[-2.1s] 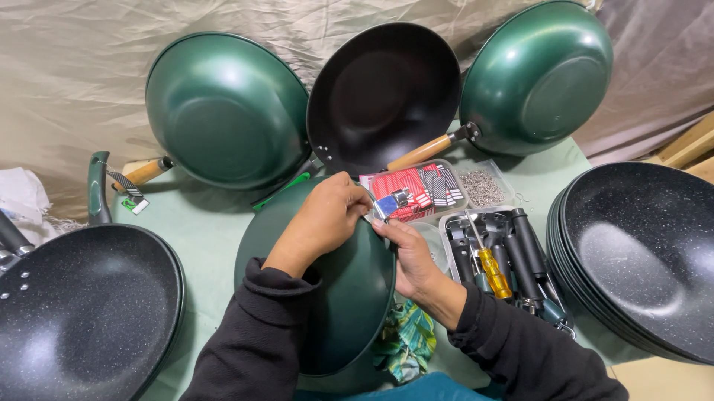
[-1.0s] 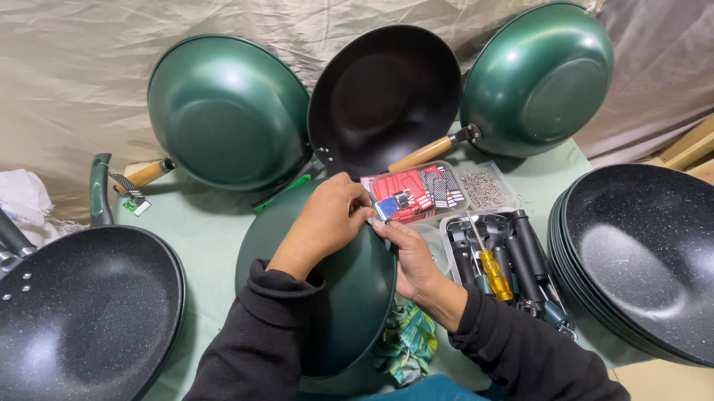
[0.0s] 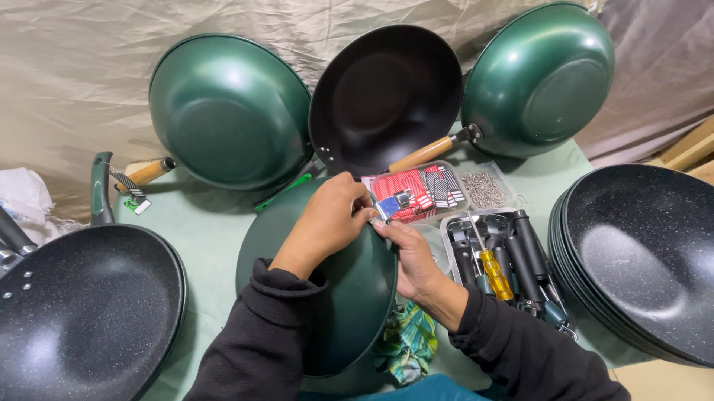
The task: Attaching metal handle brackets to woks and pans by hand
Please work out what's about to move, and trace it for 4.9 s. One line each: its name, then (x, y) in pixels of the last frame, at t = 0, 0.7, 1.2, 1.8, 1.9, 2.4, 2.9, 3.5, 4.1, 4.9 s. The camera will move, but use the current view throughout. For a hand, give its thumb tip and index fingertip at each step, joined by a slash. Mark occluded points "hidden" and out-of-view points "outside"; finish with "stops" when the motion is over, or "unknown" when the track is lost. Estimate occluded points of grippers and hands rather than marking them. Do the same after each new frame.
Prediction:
left hand: (369, 213)/(365, 211) (368, 211)/(363, 210) (369, 205)/(363, 208) (368, 209)/(361, 212) (369, 210)/(362, 212) (367, 211)/(362, 210) (369, 209)/(363, 212) (368, 211)/(366, 212) (366, 218)/(358, 216) (349, 205)/(349, 196)
right hand: (375, 226)/(378, 231) (377, 228)/(378, 233) (381, 228)/(383, 233) (379, 230)/(385, 235) (379, 230)/(384, 235) (375, 228)/(384, 235) (376, 229)/(385, 237) (376, 229)/(386, 236) (375, 233)/(380, 237) (364, 207)/(364, 209)

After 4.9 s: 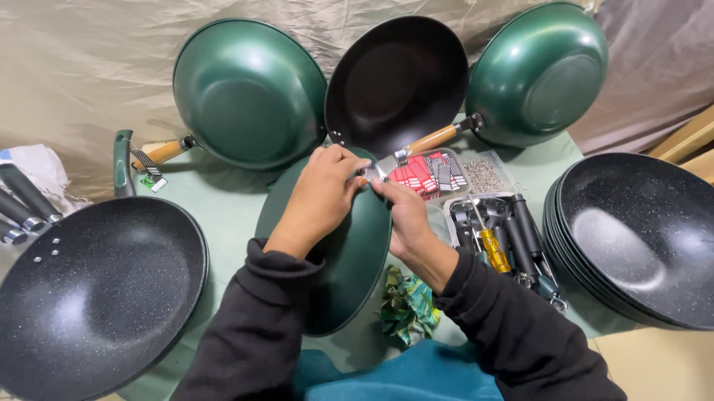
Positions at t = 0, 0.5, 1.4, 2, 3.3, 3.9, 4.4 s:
green wok with speckled interior and metal bracket: (326, 243) (304, 228) (292, 223) (305, 212) (315, 245) stops
left hand: (365, 178)/(365, 170) (346, 265)/(345, 182) (285, 225)/(320, 178) (242, 223)/(266, 150) (259, 283)/(220, 259) (339, 249)/(337, 226) (412, 237)/(410, 237)
right hand: (375, 185)/(375, 187) (352, 158)/(359, 163) (418, 172)/(416, 170) (384, 218)/(387, 202) (380, 208)/(373, 183) (424, 189)/(422, 186) (415, 226)/(413, 230)

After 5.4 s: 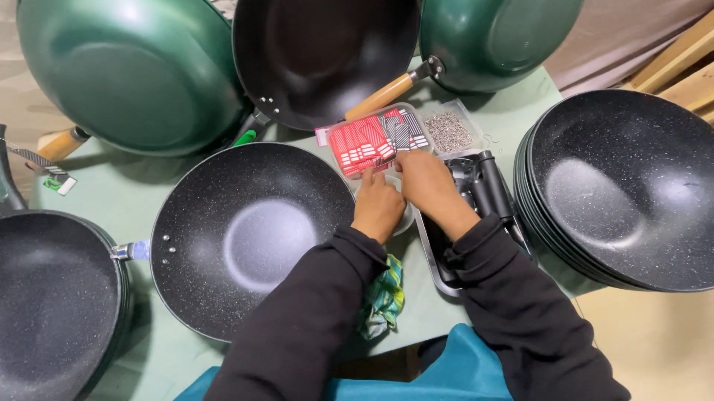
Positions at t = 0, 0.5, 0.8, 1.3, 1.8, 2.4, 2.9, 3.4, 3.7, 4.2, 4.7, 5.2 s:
green wok with speckled interior and metal bracket: (257, 242) (257, 242) (257, 242) (261, 240) (277, 240) (288, 233) (285, 234) (288, 237) (290, 236) (286, 237) stops
small silver screw: hidden hidden hidden (271, 250) (237, 256) (198, 264) (185, 269) (183, 273) (183, 274) (185, 272) hidden hidden
left hand: (397, 195)/(395, 196) (406, 183)/(402, 166) (392, 180)/(388, 183) (192, 260)/(191, 257) (179, 268)/(186, 262) (187, 273)/(190, 267) stops
right hand: (406, 172)/(402, 173) (388, 163)/(388, 158) (394, 128)/(392, 122) (259, 259)/(260, 254) (263, 323)/(268, 320) (199, 268)/(198, 264) (190, 269)/(186, 264) (187, 271)/(183, 268) (185, 274)/(186, 268) (199, 288)/(188, 275) (199, 333)/(185, 274) (207, 329)/(187, 274)

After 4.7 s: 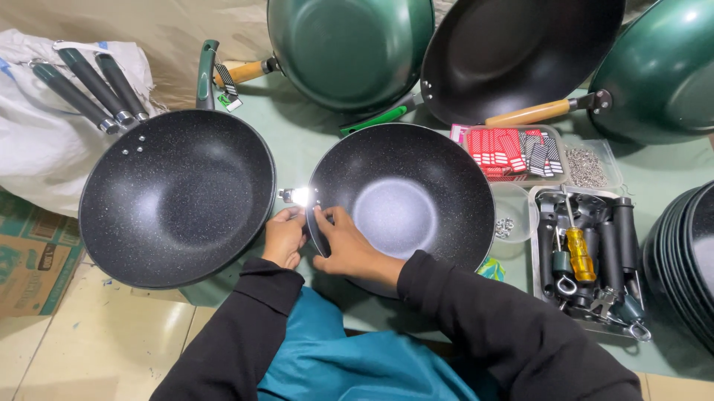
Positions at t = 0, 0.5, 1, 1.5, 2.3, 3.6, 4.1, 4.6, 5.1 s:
green wok with speckled interior and metal bracket: (400, 211) (401, 209) (400, 208) (400, 208) (400, 207) (431, 173) (453, 202) (435, 213) (435, 214)
left hand: (305, 211)/(306, 209) (306, 210)/(310, 208) (309, 211)/(309, 209) (308, 211)/(307, 210) (308, 210)/(308, 212) (469, 105)/(464, 101) (517, 155)/(514, 152) (502, 170)/(504, 166) (504, 174)/(505, 174)
right hand: (315, 260)/(316, 208) (321, 260)/(316, 208) (322, 260)/(317, 209) (321, 261)/(316, 209) (326, 254)/(320, 209) (466, 161)/(461, 121) (519, 184)/(512, 158) (501, 189)/(496, 183) (501, 189)/(495, 181)

